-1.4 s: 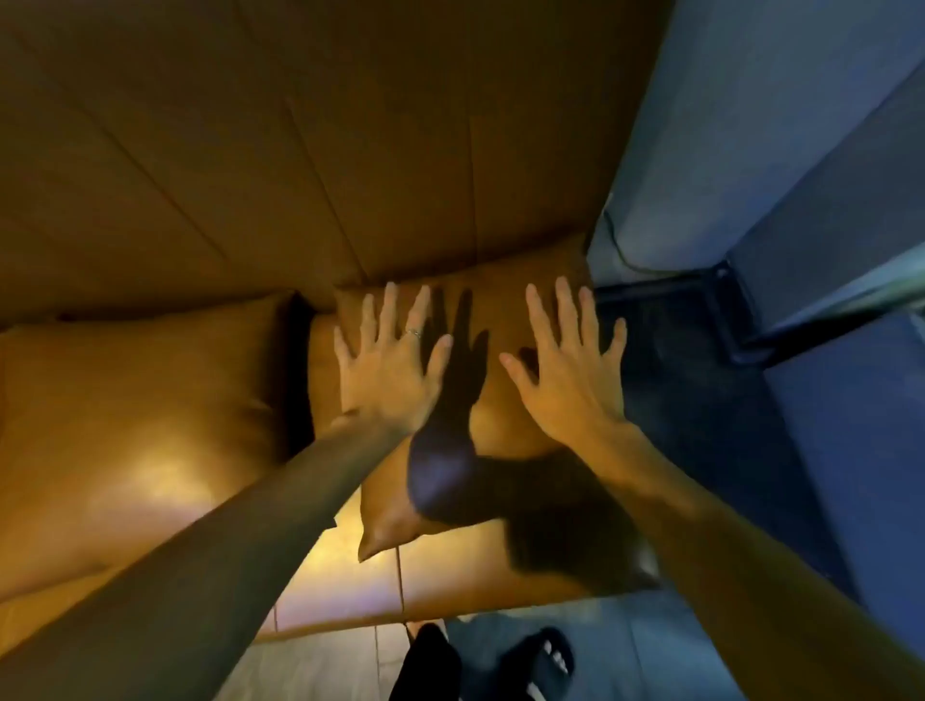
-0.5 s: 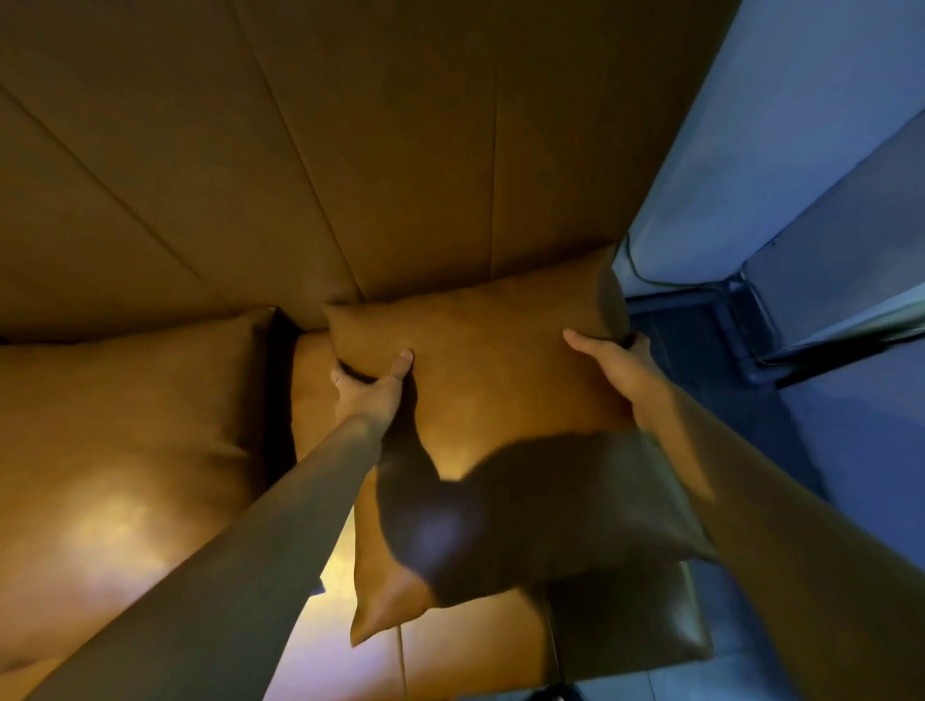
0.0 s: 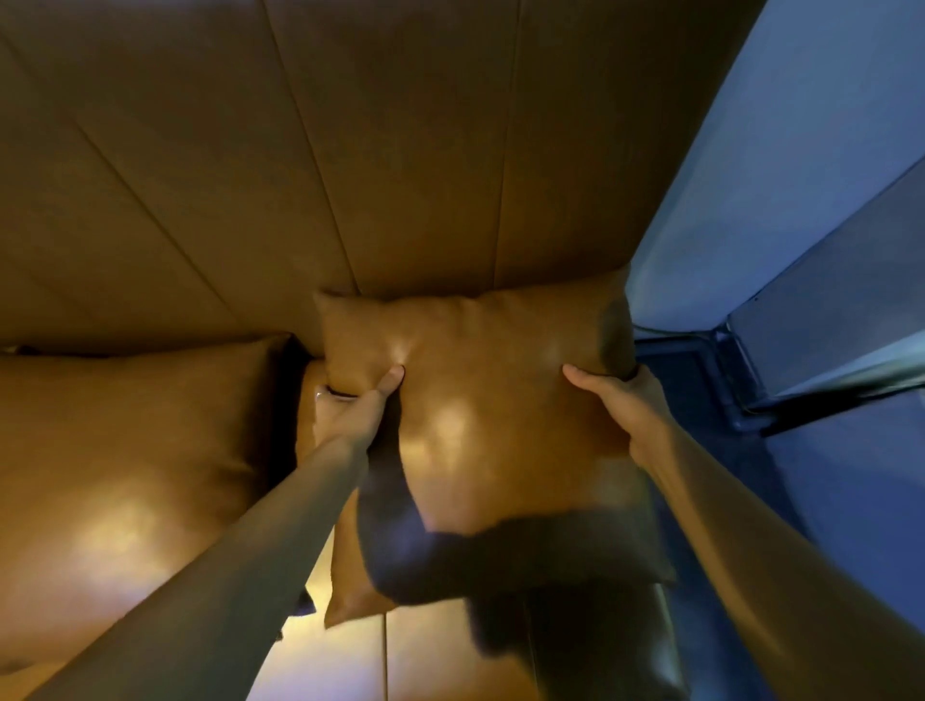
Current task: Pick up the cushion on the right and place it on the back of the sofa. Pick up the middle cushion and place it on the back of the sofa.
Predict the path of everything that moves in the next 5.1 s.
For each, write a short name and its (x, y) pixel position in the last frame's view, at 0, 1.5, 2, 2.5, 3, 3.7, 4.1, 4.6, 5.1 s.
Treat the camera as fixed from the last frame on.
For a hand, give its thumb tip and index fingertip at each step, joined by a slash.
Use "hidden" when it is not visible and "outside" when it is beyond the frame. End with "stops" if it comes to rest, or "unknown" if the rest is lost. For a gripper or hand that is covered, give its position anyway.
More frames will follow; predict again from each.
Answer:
brown leather cushion: (488, 441) (504, 302) stops
brown leather cushion: (137, 491) (137, 491) (137, 491) (137, 491) (137, 491) (155, 498) (136, 452) (124, 310) (175, 329)
left hand: (404, 358)/(351, 375) (315, 256)/(185, 223) outside outside outside outside outside outside outside
right hand: (562, 362)/(603, 359) (537, 266)/(620, 173) outside outside (115, 398)/(178, 352) (187, 393)/(271, 398) (166, 375)/(253, 347) (112, 292)/(229, 227) (134, 287)/(262, 253)

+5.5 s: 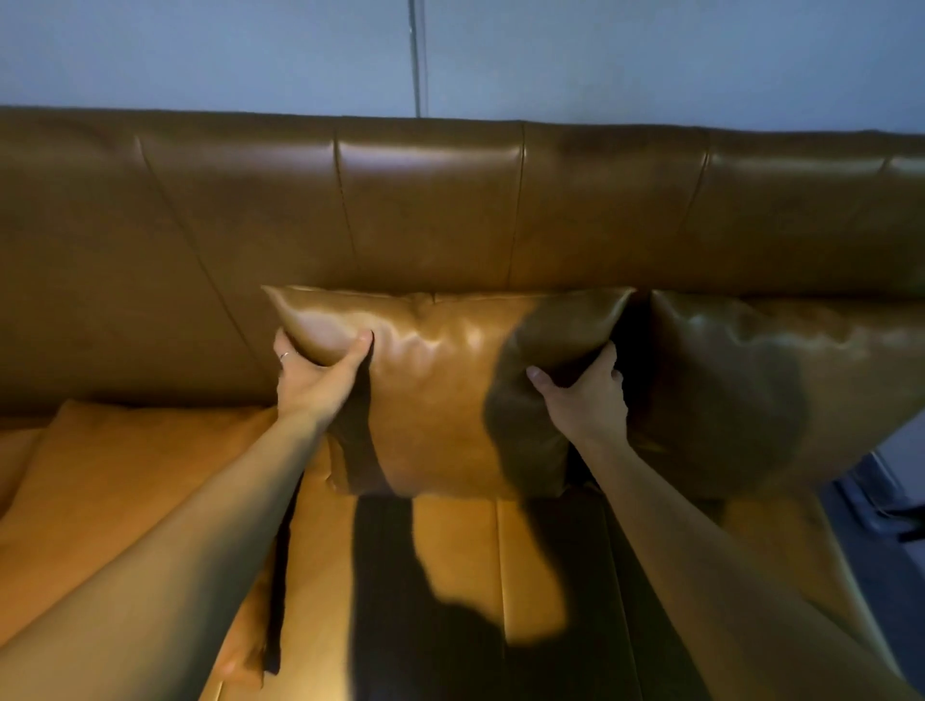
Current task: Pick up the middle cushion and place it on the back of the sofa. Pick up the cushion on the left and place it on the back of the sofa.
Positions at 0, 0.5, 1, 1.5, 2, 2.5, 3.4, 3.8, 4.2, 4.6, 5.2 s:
tan leather cushion: (137, 520) (137, 520) (137, 520) (137, 520) (137, 520) (154, 532) (64, 474) (75, 387) (126, 401) (151, 387) (163, 387)
left hand: (364, 325)/(276, 323) (128, 320)/(48, 264) unknown
right hand: (531, 365)/(608, 336) (424, 348)/(492, 255) outside (0, 432)/(91, 367) (204, 455)/(261, 445) (227, 461)/(285, 465) (119, 419)/(240, 400) (95, 354)/(225, 350) (156, 362)/(241, 364) (166, 361)/(260, 361) (60, 371)/(140, 348)

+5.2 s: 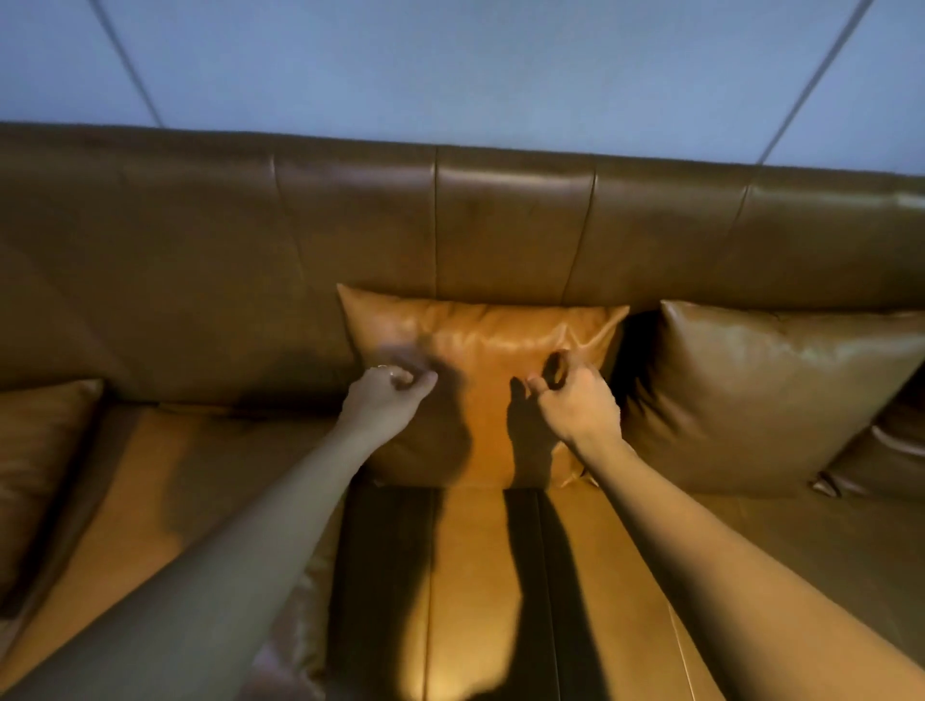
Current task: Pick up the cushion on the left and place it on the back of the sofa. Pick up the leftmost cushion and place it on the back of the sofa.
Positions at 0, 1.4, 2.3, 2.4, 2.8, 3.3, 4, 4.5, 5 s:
tan leather cushion: (188, 528) (188, 528) (218, 539) (208, 531) (187, 376) (213, 379) (244, 375) stops
left hand: (433, 365)/(409, 369) (130, 429)/(106, 441) (152, 445)/(106, 471) (127, 428)/(86, 456) (20, 305)/(24, 331) (83, 310)/(65, 324) (83, 349)/(53, 334) outside outside
right hand: (524, 367)/(556, 350) (294, 448)/(358, 454) (284, 465)/(336, 476) (273, 453)/(326, 461) (243, 366)/(306, 344) (242, 346)/(316, 337) (226, 343)/(280, 325) outside outside

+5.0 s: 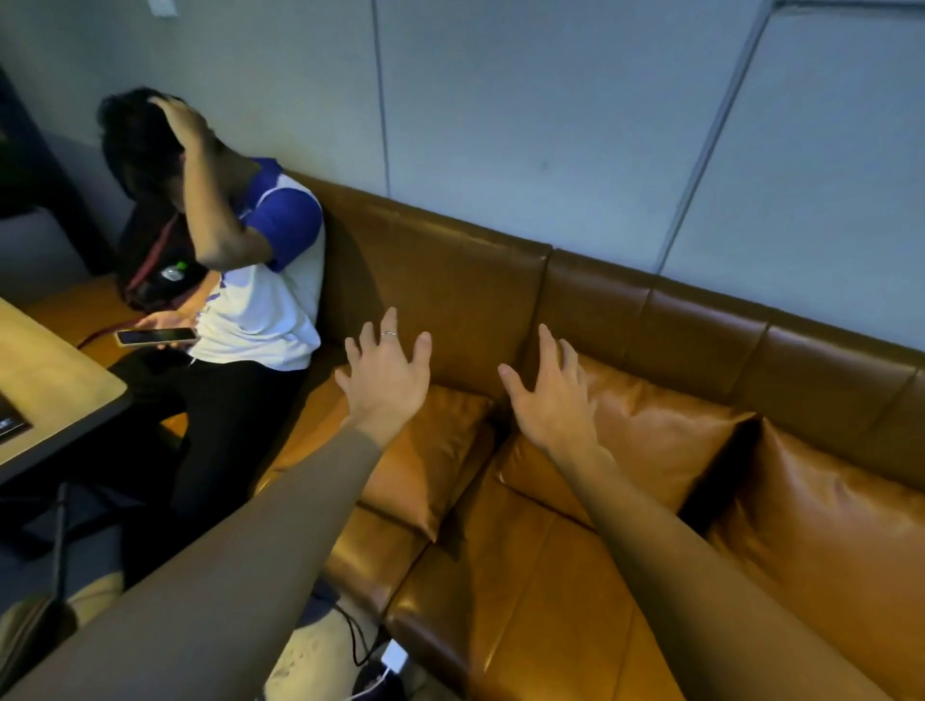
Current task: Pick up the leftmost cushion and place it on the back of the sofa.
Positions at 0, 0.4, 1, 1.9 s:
tan leather cushion: (397, 455) (397, 455) (394, 440) (440, 353)
left hand: (419, 332)/(384, 309) (376, 349)/(347, 342) (370, 384)/(346, 389) (382, 307)/(372, 323)
right hand: (501, 362)/(541, 324) (447, 380)/(484, 364) (438, 408)/(466, 427) (460, 374)/(499, 365)

